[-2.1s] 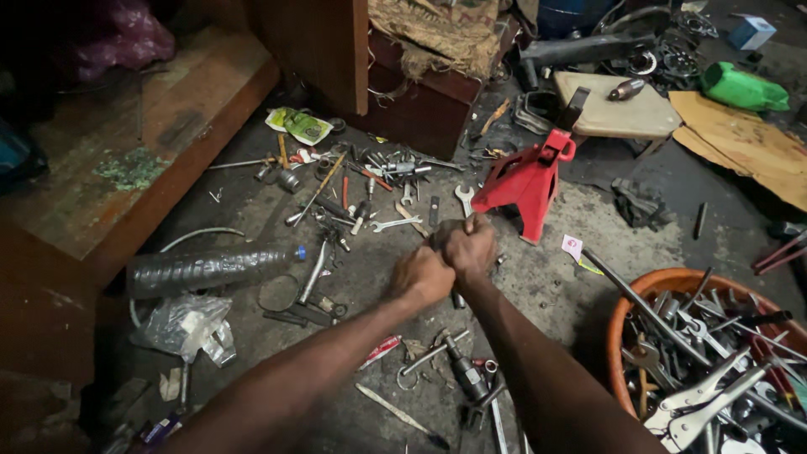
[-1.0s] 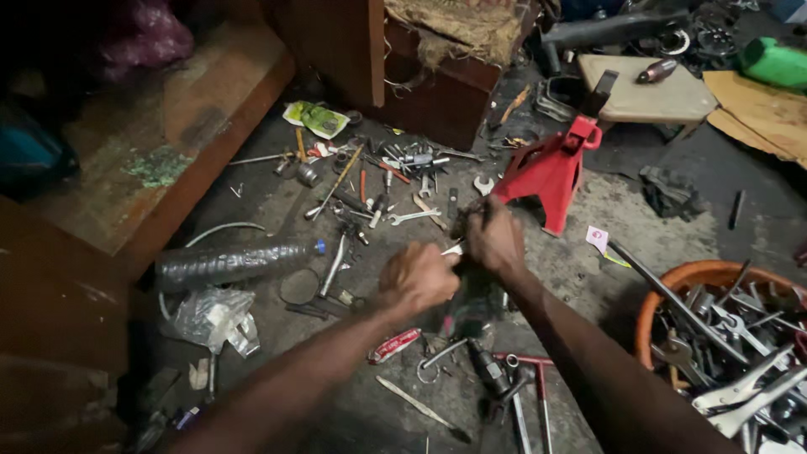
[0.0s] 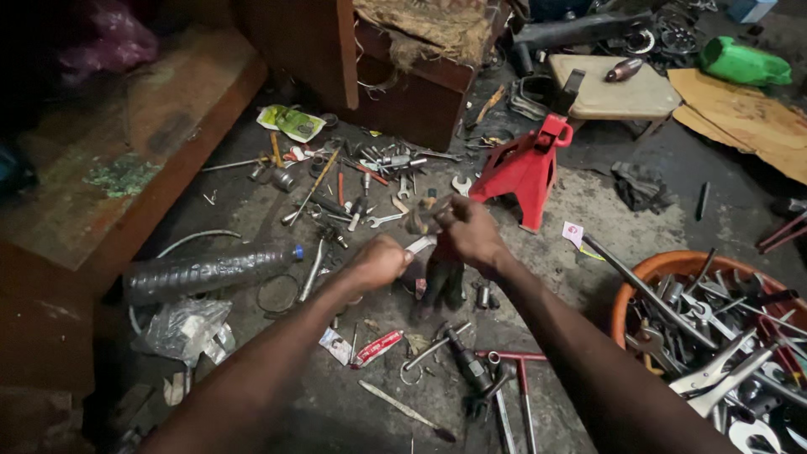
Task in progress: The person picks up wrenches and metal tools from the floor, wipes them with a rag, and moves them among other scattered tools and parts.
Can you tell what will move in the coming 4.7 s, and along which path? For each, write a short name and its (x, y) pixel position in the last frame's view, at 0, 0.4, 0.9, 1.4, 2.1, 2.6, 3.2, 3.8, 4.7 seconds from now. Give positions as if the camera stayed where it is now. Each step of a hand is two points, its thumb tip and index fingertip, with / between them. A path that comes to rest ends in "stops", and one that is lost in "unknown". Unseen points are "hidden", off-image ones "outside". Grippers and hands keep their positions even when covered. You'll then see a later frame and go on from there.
dirty grey and pink rag: (441, 259) (425, 257) (459, 278) (456, 241) (440, 264) (371, 238) (386, 220) (392, 243) (420, 253)
large silver open-end wrench: (419, 246) (396, 249) (368, 254) (399, 239) (573, 250) (680, 257) (701, 380) stops
large silver open-end wrench: (463, 193) (463, 193) (463, 193) (463, 193) (463, 193) (463, 193) (463, 193) (462, 165) hidden
left hand: (411, 255)/(401, 269) (398, 257)/(393, 265) (379, 238)/(375, 258) (409, 218)/(419, 234) (441, 239)/(446, 214) (360, 208)/(365, 192) (358, 159)/(381, 169) (370, 214)/(393, 217) (423, 229)/(429, 230)
right hand: (440, 212)/(434, 210) (436, 237)/(436, 228) (468, 250)/(477, 252) (474, 213)/(463, 198) (455, 231)/(445, 244) (691, 237)/(671, 236) (548, 224)/(538, 222) (470, 237)/(478, 232) (435, 229)/(432, 233)

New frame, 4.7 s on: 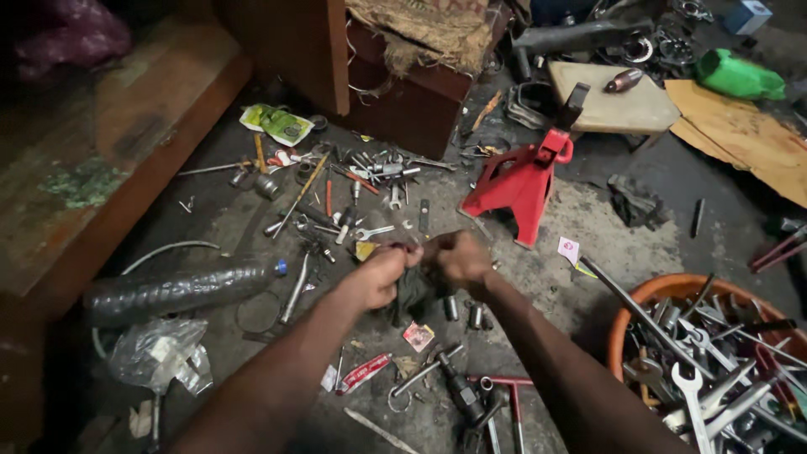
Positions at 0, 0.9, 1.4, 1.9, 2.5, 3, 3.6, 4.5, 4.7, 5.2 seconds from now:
dirty grey and pink rag: (414, 277) (390, 276) (354, 264) (352, 260) (405, 263) (365, 286) (389, 289) (392, 274) (382, 280) (322, 279)
large silver open-end wrench: hidden hidden (349, 310) (371, 301) (415, 331) (427, 318) (426, 323) (423, 332) (424, 333) (433, 313)
left hand: (418, 252)/(424, 253) (378, 249)/(389, 250) (317, 239)/(333, 234) (339, 240)/(341, 242) (425, 270)/(404, 270) (365, 224)/(374, 248) (382, 245)/(375, 258) (400, 256)/(388, 225) (397, 263)/(394, 245) (340, 261)/(346, 248)
right hand: (430, 254)/(426, 257) (393, 287)/(396, 274) (393, 319)/(397, 303) (427, 313)/(421, 300) (421, 311)/(432, 306) (433, 285)/(444, 281) (414, 296)/(425, 293) (419, 294)/(430, 291) (411, 294)/(429, 286) (434, 283)/(458, 276)

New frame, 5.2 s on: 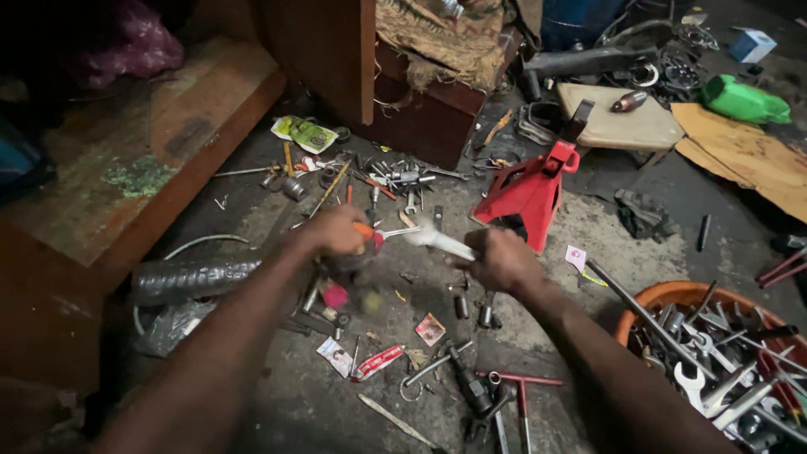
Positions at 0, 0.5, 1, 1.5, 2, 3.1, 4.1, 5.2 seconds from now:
dirty grey and pink rag: (348, 265) (425, 282) (440, 288) (407, 238) (430, 257) (385, 226) (345, 226) (354, 228)
large silver open-end wrench: (454, 247) (455, 213) (472, 203) (489, 216) (477, 230) hidden hidden hidden
left hand: (364, 249)/(370, 239) (430, 253)/(434, 251) (441, 261)/(445, 257) (423, 245)/(418, 237) (414, 271)/(423, 258) (360, 206)/(376, 199) (296, 203)/(339, 198) (294, 197)/(354, 203)
right hand: (448, 267)/(470, 263) (446, 241)/(447, 242) (458, 228)/(461, 228) (470, 217)/(475, 213) (453, 242)/(456, 238) (595, 265)/(586, 261) (423, 232)/(417, 218) (410, 238)/(413, 235)

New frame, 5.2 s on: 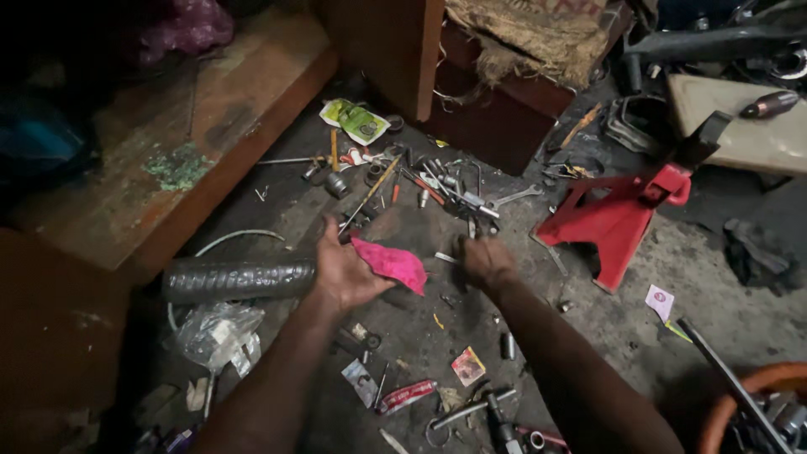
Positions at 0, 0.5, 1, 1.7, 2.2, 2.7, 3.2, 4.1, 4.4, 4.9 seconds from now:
dirty grey and pink rag: (393, 252) (385, 270) (373, 238) (374, 225) (382, 246) (390, 265) (394, 296) (457, 320) (467, 326) (458, 322)
bunch of metal sockets and bits: (460, 197) (460, 197) (433, 191) (424, 166) (436, 254) (486, 419) stops
thin orange-handled tool: (429, 190) (429, 190) (429, 190) (416, 178) (434, 308) (434, 308) (434, 308) hidden hidden hidden
left hand: (328, 213)/(398, 221) (323, 223)/(394, 239) (303, 194)/(375, 206) (354, 171)/(374, 179) (410, 221)/(413, 237) (349, 235)/(371, 225) (378, 266)/(405, 267) (460, 294)/(478, 302) (460, 285)/(488, 292) (436, 292)/(466, 298)
right hand: (461, 255)/(465, 251) (488, 294)/(489, 276) (440, 233)/(454, 188) (426, 191)/(441, 174) (444, 256)/(437, 247) (501, 318)/(495, 299) (512, 362)/(512, 349) (526, 304)/(519, 294) (492, 311)/(499, 283) (489, 311)/(495, 324)

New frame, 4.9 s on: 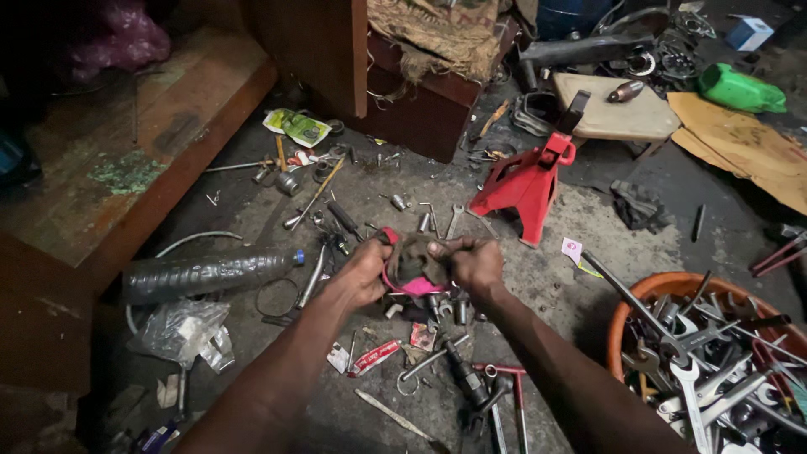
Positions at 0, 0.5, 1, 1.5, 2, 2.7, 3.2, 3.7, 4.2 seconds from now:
dirty grey and pink rag: (411, 265) (401, 273) (406, 271) (414, 256) (428, 248) (407, 251) (415, 247) (413, 255) (423, 255)
left hand: (389, 246)/(415, 248) (384, 243)/(409, 248) (396, 245)/(411, 244) (409, 218)/(419, 225) (409, 212)/(427, 213) (396, 220)/(402, 224) (414, 209)/(419, 217) (399, 213)/(411, 210) (407, 235)/(416, 223)
right hand: (434, 247)/(440, 257) (429, 254)/(427, 268) (438, 243)/(433, 255) (434, 253)/(426, 246) (452, 231)/(446, 243) (416, 265)/(424, 276) (427, 221)/(436, 261) (434, 248)/(430, 232) (437, 243)/(456, 244)

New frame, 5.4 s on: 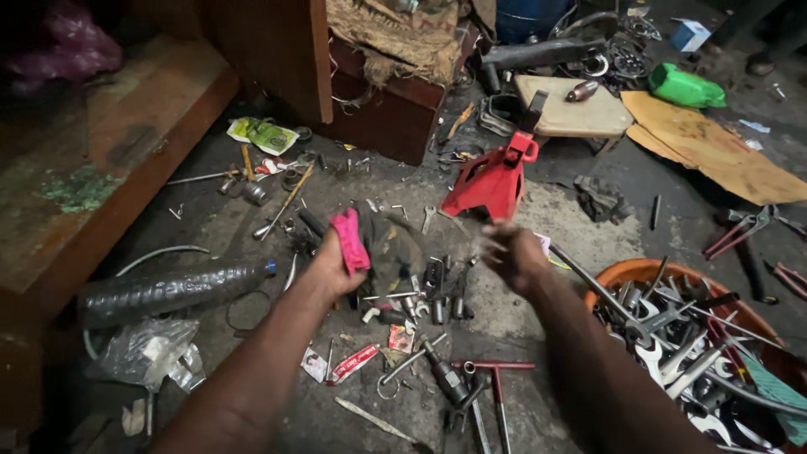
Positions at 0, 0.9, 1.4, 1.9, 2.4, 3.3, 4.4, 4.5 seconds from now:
dirty grey and pink rag: (376, 250) (335, 238) (323, 248) (324, 249) (335, 250) (335, 253) (370, 248) (375, 247)
L-shaped hex key: hidden hidden hidden hidden (437, 253) (409, 203) hidden hidden
left hand: (351, 213)/(370, 223) (338, 203)/(360, 206) (326, 219)/(344, 219) (331, 224)/(347, 220) (339, 224)/(354, 219) (333, 234)/(349, 234) (379, 241)/(383, 250) (382, 236)/(396, 247)
right hand: (495, 230)/(495, 226) (468, 275)/(465, 273) (434, 303)/(446, 295) (443, 279)/(444, 293) (448, 265)/(445, 276) (432, 217)/(430, 228) (379, 258)/(412, 234) (375, 258)/(394, 223)

